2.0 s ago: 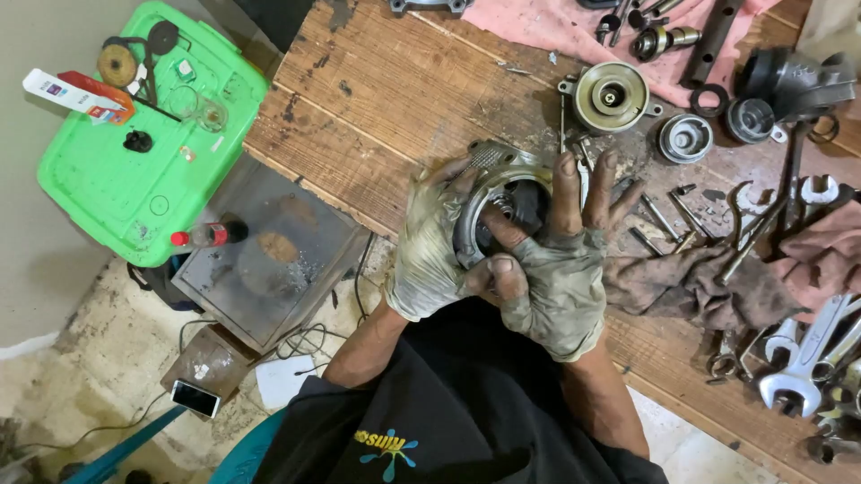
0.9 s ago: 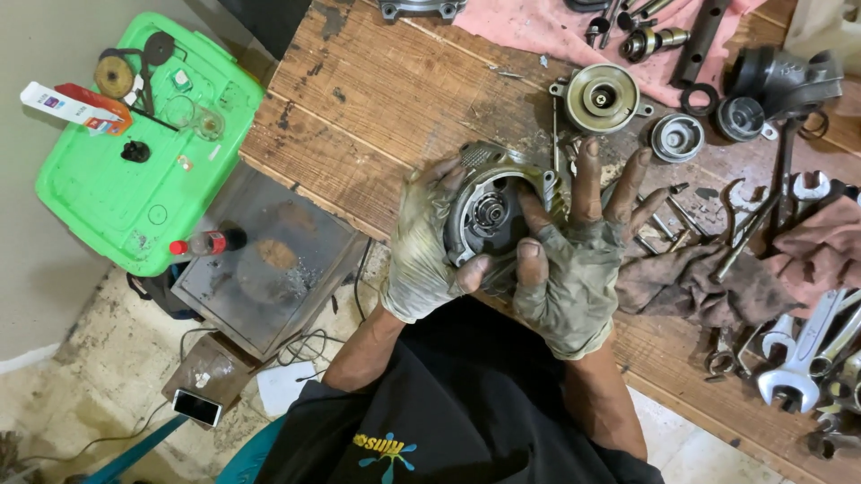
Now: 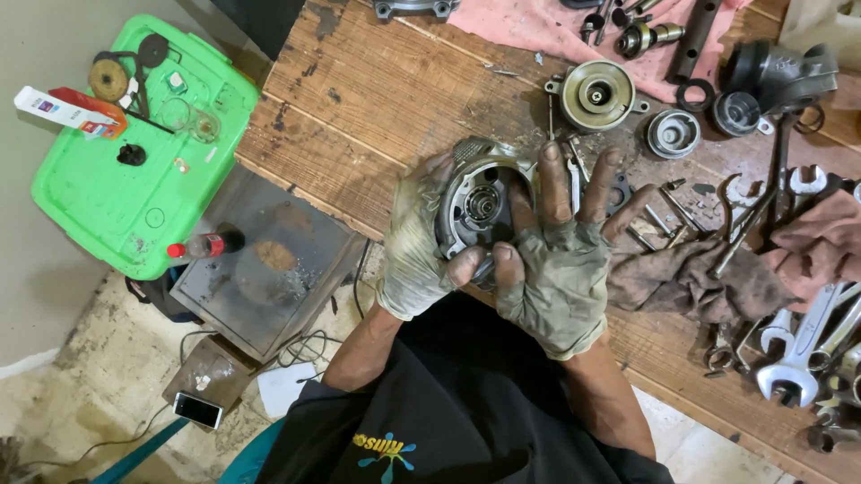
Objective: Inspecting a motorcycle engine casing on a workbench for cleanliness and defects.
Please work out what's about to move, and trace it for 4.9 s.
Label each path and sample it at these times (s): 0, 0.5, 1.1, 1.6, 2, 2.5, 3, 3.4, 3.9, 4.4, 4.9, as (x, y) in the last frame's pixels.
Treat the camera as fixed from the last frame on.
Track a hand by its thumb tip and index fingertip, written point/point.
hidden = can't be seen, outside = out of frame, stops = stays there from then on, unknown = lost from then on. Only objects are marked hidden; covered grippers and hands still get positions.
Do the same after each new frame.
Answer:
grey metal engine casing with round opening and bearing: (491, 211) (493, 213) (493, 221) (499, 225) (499, 226) (499, 226) (503, 222) (504, 225) (504, 225) stops
left hand: (481, 246)/(449, 161) (487, 254)/(451, 165) (493, 263)/(469, 183) (495, 267)/(472, 186) (497, 267)/(472, 187) (500, 266)/(473, 189) (496, 265)/(470, 183) (497, 273)/(465, 178) (496, 267)/(471, 184) (491, 268)/(463, 172) (489, 267)/(472, 183)
right hand: (499, 243)/(502, 178) (510, 257)/(510, 202) (503, 273)/(500, 209) (521, 260)/(528, 240) (536, 283)/(498, 262) (517, 288)/(507, 223) (525, 289)/(501, 240) (524, 294)/(483, 247) (529, 286)/(487, 260) (532, 263)/(522, 219) (505, 263)/(510, 216)

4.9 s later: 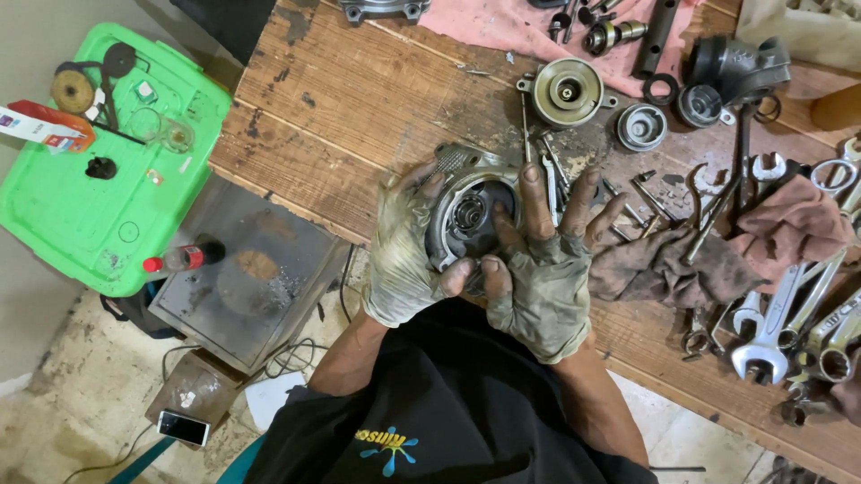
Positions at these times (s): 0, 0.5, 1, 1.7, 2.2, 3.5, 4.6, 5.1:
grey metal engine casing with round opening and bearing: (475, 218) (478, 217) (475, 216) (477, 214) (475, 214) (492, 213) (481, 203) (488, 212)
left hand: (468, 261)/(449, 179) (473, 257)/(446, 179) (467, 258)/(442, 181) (470, 261)/(445, 183) (475, 262)/(452, 184) (483, 254)/(448, 173) (470, 246)/(428, 159) (482, 265)/(446, 179)
right hand: (485, 257)/(488, 211) (494, 269)/(484, 243) (489, 257)/(490, 226) (522, 250)/(492, 219) (513, 264)/(520, 176) outside outside (622, 293)/(622, 229)

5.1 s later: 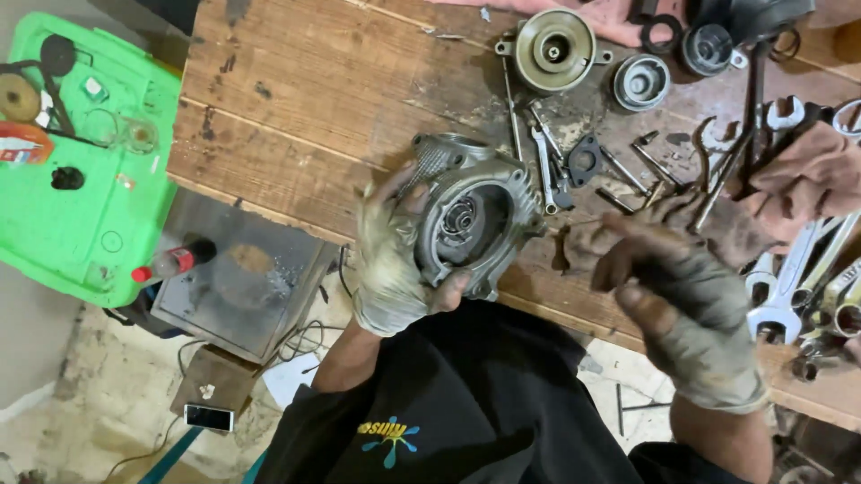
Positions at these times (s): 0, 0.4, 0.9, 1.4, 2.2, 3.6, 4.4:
grey metal engine casing with round opening and bearing: (471, 215) (484, 217) (489, 220) (494, 218) (491, 220) (478, 215) (470, 215)
left hand: (469, 276)/(422, 180) (486, 279)/(452, 206) (497, 276)/(477, 215) (488, 257)/(487, 226) (503, 277)/(470, 217) (477, 278)/(446, 200) (464, 283)/(424, 185)
right hand: (624, 297)/(621, 227) (500, 292)/(505, 225) (506, 304)/(494, 297) (514, 288)/(511, 314) (537, 284)/(530, 320) (484, 298)/(458, 258) (512, 307)/(574, 277)

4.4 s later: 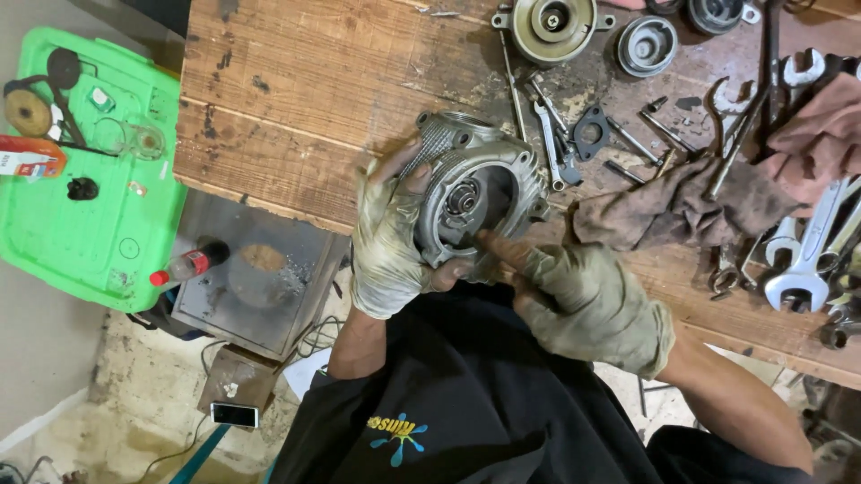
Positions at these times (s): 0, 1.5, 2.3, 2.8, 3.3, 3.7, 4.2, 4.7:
left hand: (471, 263)/(424, 164) (470, 255)/(422, 151) (463, 253)/(419, 145) (451, 249)/(405, 139) (451, 255)/(422, 150) (471, 253)/(425, 154) (471, 267)/(432, 151) (474, 290)/(433, 154)
right hand: (521, 284)/(584, 249) outside outside (604, 175)/(580, 134) (548, 177)/(510, 181) (517, 279)/(455, 257) (499, 281)/(442, 199) (497, 287)/(451, 231)

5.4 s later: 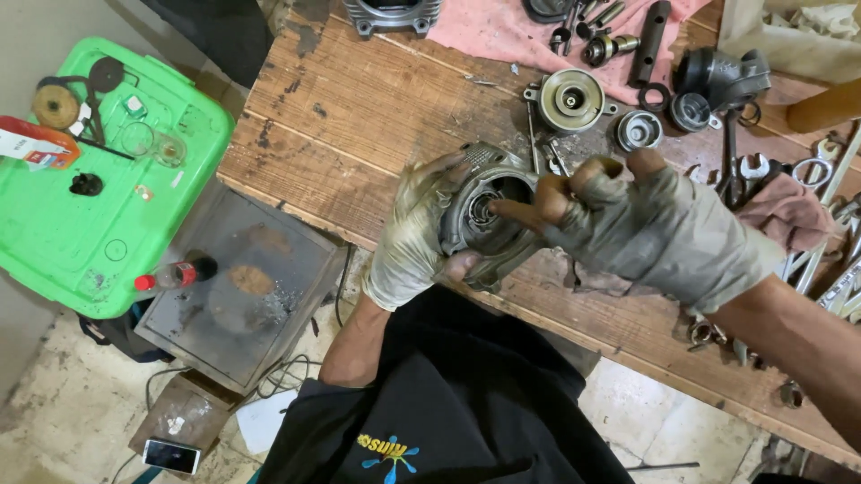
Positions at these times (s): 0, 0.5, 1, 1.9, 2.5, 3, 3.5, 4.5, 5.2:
left hand: (481, 255)/(466, 174) (477, 255)/(463, 173) (479, 257)/(466, 169) (482, 257)/(464, 166) (482, 257)/(464, 166) (478, 244)/(452, 160) (478, 265)/(460, 169) (486, 300)/(477, 177) (481, 266)/(469, 177)
right hand: (599, 189)/(534, 148) (585, 175)/(556, 189) (558, 226)/(533, 208) outside outside (712, 193)/(719, 138) (569, 253)/(505, 201) (522, 276)/(487, 270) (571, 248)/(538, 200)

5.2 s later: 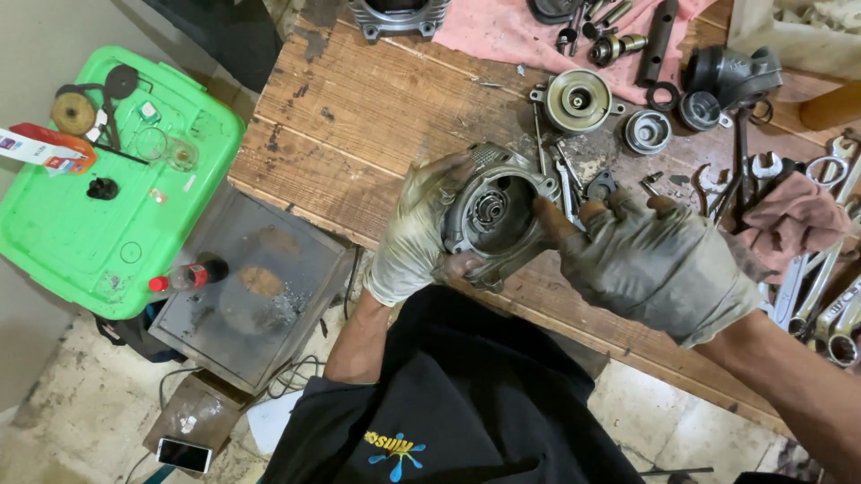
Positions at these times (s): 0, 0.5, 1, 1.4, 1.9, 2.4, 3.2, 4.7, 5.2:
left hand: (483, 261)/(470, 172) (485, 253)/(466, 169) (484, 257)/(469, 172) (481, 268)/(469, 171) (481, 277)/(470, 166) (478, 260)/(465, 165) (488, 284)/(477, 173) (493, 267)/(476, 172) (488, 273)/(479, 179)
right hand: (573, 243)/(539, 194) (610, 112)/(581, 133) (611, 207)/(540, 190) (545, 290)/(516, 237) (505, 291)/(476, 242) (545, 252)/(486, 185) (541, 264)/(477, 210) (587, 147)/(597, 139) (602, 201)/(546, 189)

